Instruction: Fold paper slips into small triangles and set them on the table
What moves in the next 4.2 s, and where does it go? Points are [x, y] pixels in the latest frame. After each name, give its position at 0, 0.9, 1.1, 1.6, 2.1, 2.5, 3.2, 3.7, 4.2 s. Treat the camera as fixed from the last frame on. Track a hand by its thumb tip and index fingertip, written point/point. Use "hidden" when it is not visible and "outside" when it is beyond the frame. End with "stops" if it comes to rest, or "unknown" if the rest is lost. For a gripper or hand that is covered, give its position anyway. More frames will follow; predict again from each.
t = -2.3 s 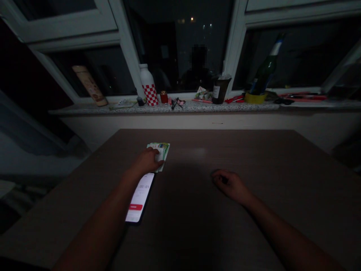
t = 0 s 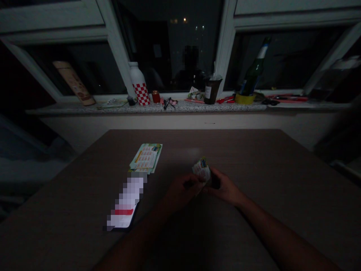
green and white printed paper slip: [202, 171] [202, 186] stops
left hand: [202, 185]/[201, 187] [196, 179]/[193, 178] [197, 179]/[193, 182] [197, 179]/[195, 182] stops
right hand: [203, 190]/[201, 169] [203, 186]/[201, 177] [203, 184]/[202, 178] stops

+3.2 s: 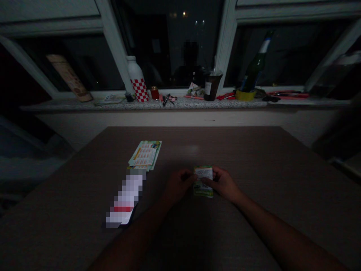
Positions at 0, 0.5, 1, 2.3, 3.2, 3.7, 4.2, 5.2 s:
right hand: [202, 179]/[202, 174] [202, 179]/[201, 174] [202, 179]/[201, 174] [205, 178]/[203, 172] [205, 179]/[203, 172] [207, 182]/[204, 177] [210, 191]/[206, 172] [210, 179]/[208, 177]

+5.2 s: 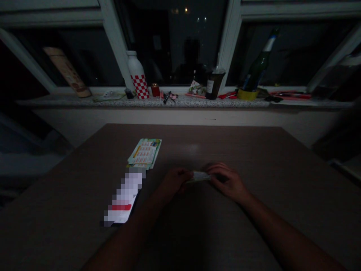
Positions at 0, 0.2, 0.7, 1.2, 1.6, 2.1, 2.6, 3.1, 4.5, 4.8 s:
green and white printed paper slip: [199, 177] [202, 167] [203, 176] [204, 175] [204, 170] [202, 177] [202, 177] [202, 176] [198, 174] [203, 177]
left hand: [194, 172]/[192, 177] [187, 167]/[191, 168] [196, 175]/[196, 175] [196, 173]/[195, 176] [196, 173]/[194, 176] [199, 181]/[202, 178] [200, 181]/[202, 179] [200, 182]/[200, 181] [186, 171]/[186, 171] [197, 180]/[198, 177]
right hand: [210, 179]/[208, 176] [211, 174]/[210, 174] [210, 173]/[208, 173] [211, 173]/[209, 173] [213, 172]/[214, 172] [208, 182]/[205, 179] [207, 182]/[205, 180] [206, 184]/[203, 183] [210, 183]/[209, 183] [209, 182]/[208, 182]

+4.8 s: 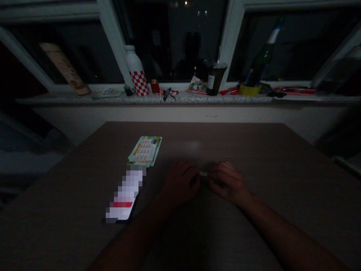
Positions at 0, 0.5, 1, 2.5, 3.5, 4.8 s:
green and white printed paper slip: [203, 174] [204, 177] [204, 175] [198, 164] [202, 175] [207, 174]
left hand: [197, 177]/[198, 175] [201, 180]/[201, 181] [199, 178]/[198, 179] [203, 183]/[205, 174] [201, 178]/[200, 177] [203, 180]/[203, 180]
right hand: [210, 180]/[209, 180] [206, 180]/[207, 180] [213, 174]/[214, 174] [207, 177]/[204, 174] [207, 179]/[205, 176] [217, 169]/[218, 172]

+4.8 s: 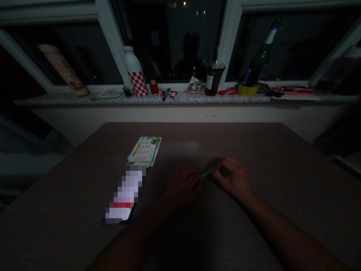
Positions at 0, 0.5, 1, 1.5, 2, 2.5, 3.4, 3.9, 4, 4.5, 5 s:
green and white printed paper slip: [206, 174] [205, 171] [206, 176] [203, 179] [202, 175] [199, 184] [202, 175] [206, 169] [205, 170] [203, 172] [198, 169]
left hand: [202, 179]/[202, 180] [198, 178]/[199, 178] [200, 179]/[200, 178] [196, 178]/[196, 178] [182, 167]/[182, 168] [194, 169]/[192, 173] [189, 163]/[189, 159] [199, 176]/[203, 173] [199, 175]/[201, 174] [196, 171]/[197, 171] [195, 169]/[195, 167]
right hand: [216, 169]/[217, 172] [216, 172]/[216, 169] [213, 176]/[211, 176] [209, 183]/[208, 184] [217, 177]/[217, 179] [211, 178]/[213, 180] [214, 167]/[212, 172] [217, 160]/[214, 168] [218, 161]/[213, 164] [212, 169]/[211, 169] [213, 176]/[211, 165]

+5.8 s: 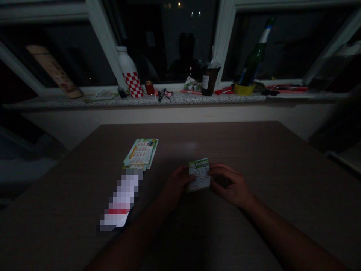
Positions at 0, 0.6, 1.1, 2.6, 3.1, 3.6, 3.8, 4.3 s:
green and white printed paper slip: [199, 174] [201, 183] [197, 184] [197, 183] [197, 183] [197, 185] [198, 187] [206, 177]
left hand: [197, 176]/[194, 169] [195, 176]/[195, 179] [194, 178]/[193, 169] [195, 184]/[199, 179] [196, 184]/[199, 179] [196, 185]/[198, 168] [192, 175]/[194, 173] [198, 181]/[197, 179]
right hand: [211, 183]/[208, 176] [208, 175]/[206, 173] [203, 184]/[204, 186] [202, 176]/[202, 173] [205, 194]/[200, 165] [206, 196]/[197, 170] [204, 188]/[200, 166] [209, 174]/[209, 172]

